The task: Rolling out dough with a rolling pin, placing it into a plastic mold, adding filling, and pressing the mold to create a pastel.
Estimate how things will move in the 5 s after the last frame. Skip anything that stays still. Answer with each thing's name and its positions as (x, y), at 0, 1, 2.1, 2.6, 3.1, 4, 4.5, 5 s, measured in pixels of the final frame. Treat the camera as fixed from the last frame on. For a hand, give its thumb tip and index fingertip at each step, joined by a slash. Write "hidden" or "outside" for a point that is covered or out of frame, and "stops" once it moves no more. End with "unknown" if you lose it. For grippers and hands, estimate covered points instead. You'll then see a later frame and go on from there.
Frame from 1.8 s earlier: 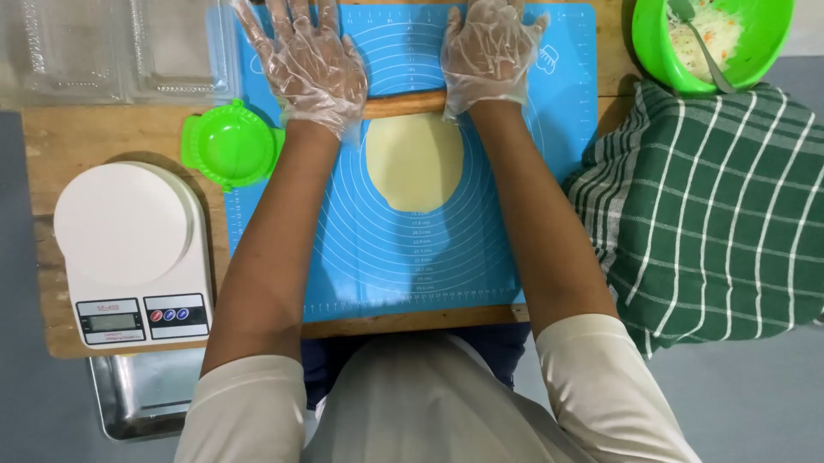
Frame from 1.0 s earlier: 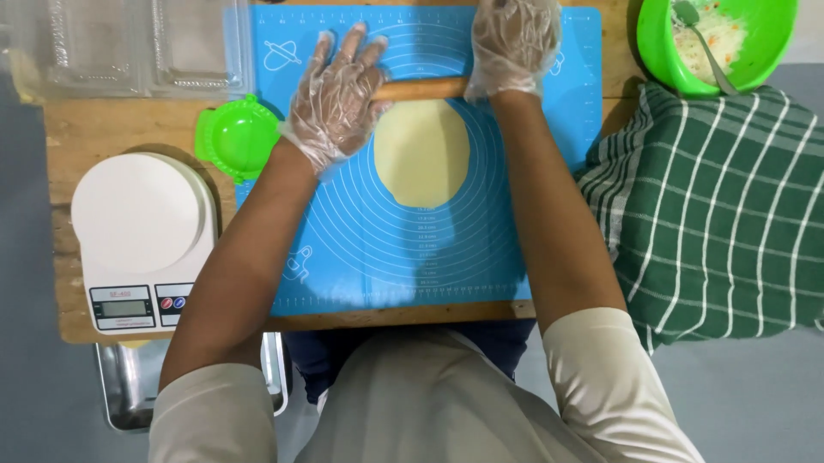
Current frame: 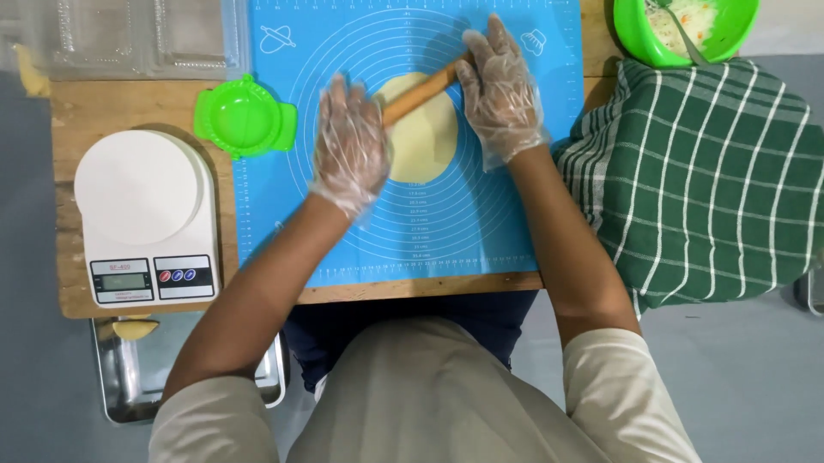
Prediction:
wooden rolling pin: (420, 93) (386, 72) (401, 65) (402, 80) (405, 77) (396, 61) (399, 77) (398, 71)
left hand: (378, 110)/(363, 82) (346, 48)/(325, 1) (373, 83)/(366, 59) (369, 91)/(364, 73) (369, 88)/(356, 59) (360, 72)/(348, 57) (368, 88)/(359, 75) (363, 70)/(368, 55)
right hand: (462, 62)/(470, 29) (407, 10)/outside (438, 29)/outside (440, 66)/(457, 18) (448, 27)/outside (437, 7)/outside (438, 34)/(448, 1) (437, 27)/outside

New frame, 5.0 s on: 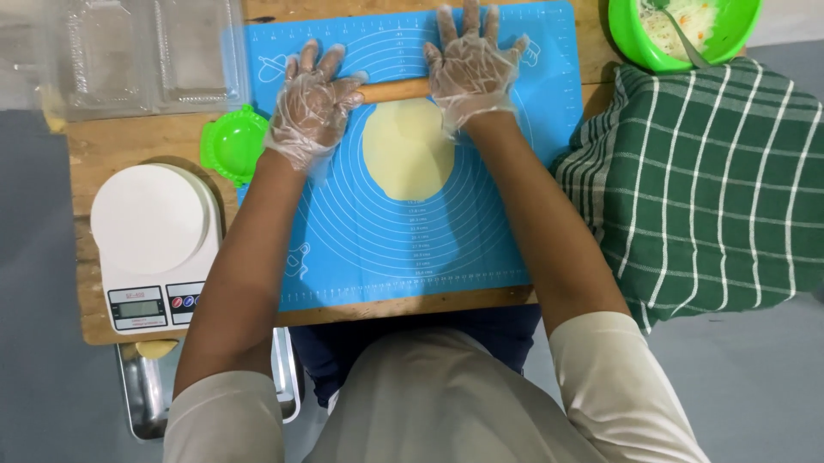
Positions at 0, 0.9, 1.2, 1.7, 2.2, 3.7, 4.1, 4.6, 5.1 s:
wooden rolling pin: (394, 90) (403, 109) (405, 97) (402, 96) (410, 114) (530, 105) (533, 118) (519, 118) (519, 118)
green plastic pastry mold: (241, 145) (241, 145) (241, 145) (241, 145) (241, 145) (262, 138) (257, 138) (283, 155) (297, 157)
left hand: (358, 92)/(363, 77) (375, 120)/(366, 69) (376, 102)/(368, 53) (378, 118)/(376, 64) (369, 132)/(369, 92) (297, 147)/(243, 114) (299, 159)/(245, 101) (319, 179)/(284, 122) (333, 185)/(292, 131)
right hand: (430, 46)/(446, 4) (432, 54)/(456, 12) (433, 30)/outside (432, 30)/outside (441, 58)/(452, 16) (546, 144)/(557, 131) (511, 144)/(522, 110) (419, 95)/(421, 90) (423, 89)/(429, 95)

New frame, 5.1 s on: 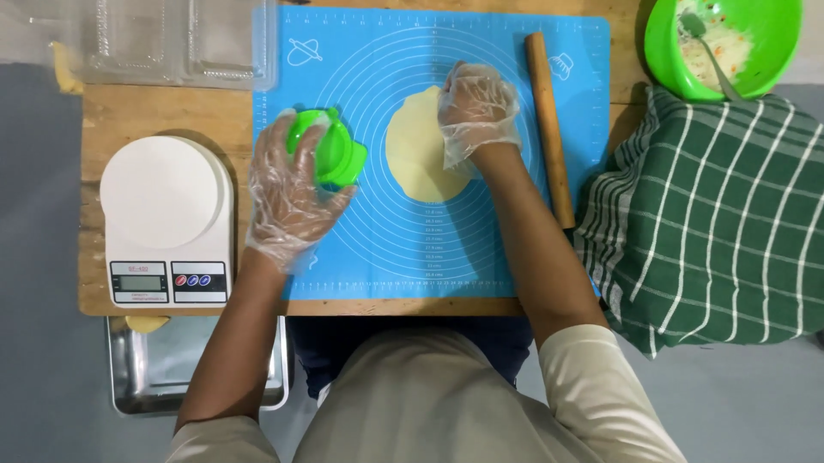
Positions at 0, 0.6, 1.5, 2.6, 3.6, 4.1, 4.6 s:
flat round of pale dough: (429, 145) (428, 146) (447, 161) (453, 153) (454, 152) (442, 138) (432, 123)
green plastic pastry mold: (322, 147) (322, 145) (352, 128) (467, 158) stops
left hand: (356, 179)/(321, 121) (332, 180)/(295, 119) (367, 160)/(335, 98) (428, 163)/(439, 118) (420, 165)/(410, 159) (412, 135)/(415, 134) (403, 109)/(408, 111)
right hand: (450, 92)/(455, 98) (442, 91)/(448, 89) (465, 122)/(462, 119) (457, 110)/(458, 111) (460, 119)/(462, 115) (459, 87)/(450, 88) (454, 72)/(447, 63)

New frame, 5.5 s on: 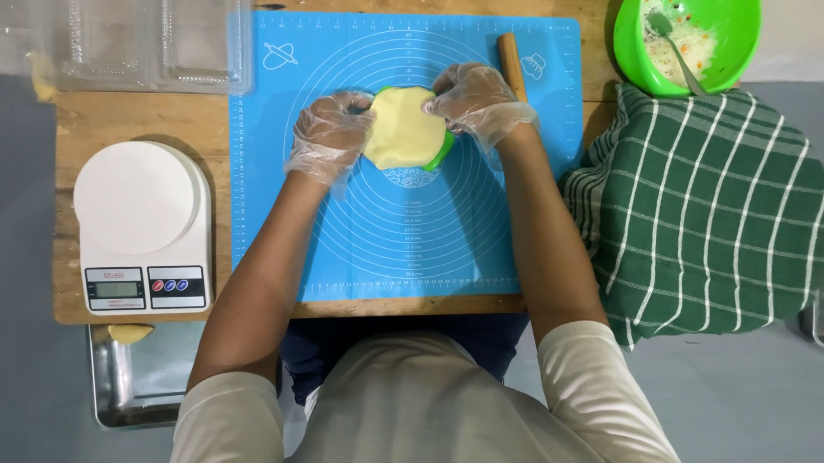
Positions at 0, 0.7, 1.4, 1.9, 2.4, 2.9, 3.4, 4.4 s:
flat round of pale dough: (404, 127) (404, 128) (404, 131) (405, 130) (403, 128) (390, 111) (412, 122) (412, 126)
green plastic pastry mold: (411, 132) (411, 132) (411, 132) (411, 132) (425, 146) (406, 131) (414, 122) (413, 83)
left hand: (369, 111)/(374, 104) (369, 108)/(372, 113) (363, 121)/(374, 116) (353, 109)/(366, 109) (380, 113)/(365, 112) (365, 114)/(356, 100) (393, 123)/(385, 88) (410, 129)/(394, 90)
right hand: (427, 106)/(431, 99) (433, 113)/(429, 108) (437, 116)/(431, 109) (439, 115)/(432, 107) (431, 106)/(424, 93) (408, 110)/(419, 83) (421, 105)/(419, 79) (413, 119)/(428, 84)

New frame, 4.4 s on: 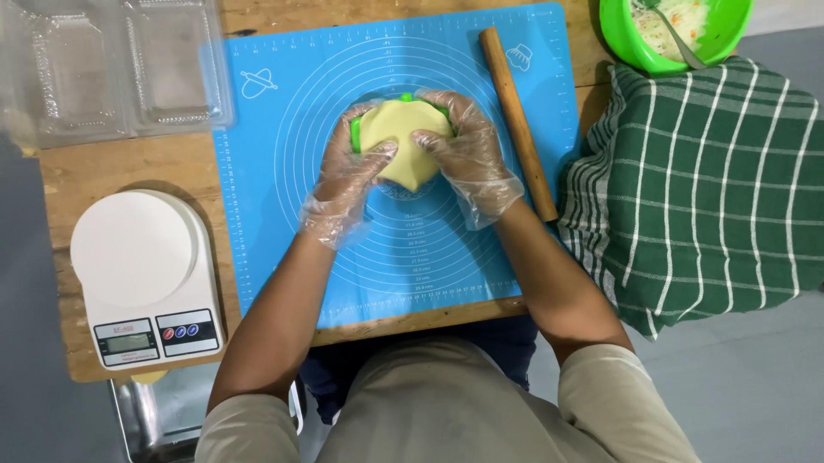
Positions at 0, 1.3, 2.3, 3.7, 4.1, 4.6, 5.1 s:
flat round of pale dough: (403, 140) (356, 127) (361, 138) (348, 160) (372, 139) (367, 133) (356, 141)
green plastic pastry mold: (402, 132) (357, 124) (361, 132) (372, 151) (376, 139) (367, 136) (357, 145)
left hand: (401, 145)/(380, 106) (343, 122)/(333, 113) (309, 110)/(347, 94) (262, 124)/(364, 100) (329, 139)/(365, 123) (324, 122)/(367, 113) (311, 124)/(350, 116)
right hand: (403, 132)/(414, 95) (359, 182)/(357, 163) (366, 170)/(354, 159) (349, 207)/(349, 159) (358, 195)/(356, 157) (352, 197)/(347, 152) (348, 200)/(350, 164)

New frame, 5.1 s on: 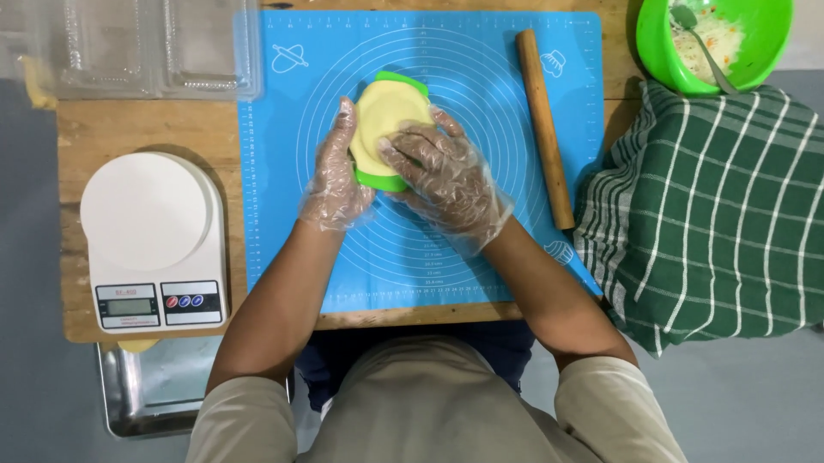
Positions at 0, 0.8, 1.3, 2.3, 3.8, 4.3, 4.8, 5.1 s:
flat round of pale dough: (390, 126) (387, 112) (387, 117) (400, 128) (390, 118) (381, 107) (392, 106) (394, 108)
green plastic pastry mold: (390, 130) (388, 119) (387, 125) (400, 136) (389, 122) (383, 112) (395, 112) (397, 113)
left hand: (348, 103)/(386, 101) (358, 107)/(377, 89) (361, 109)/(377, 87) (384, 118)/(394, 99) (364, 100)/(377, 86) (359, 107)/(370, 78) (386, 146)/(389, 91) (388, 146)/(389, 94)
right hand: (374, 185)/(381, 148) (396, 153)/(395, 132) (399, 167)/(403, 143) (399, 169)/(411, 162) (406, 153)/(402, 165) (405, 165)/(397, 142) (395, 167)/(389, 136) (386, 184)/(389, 131)

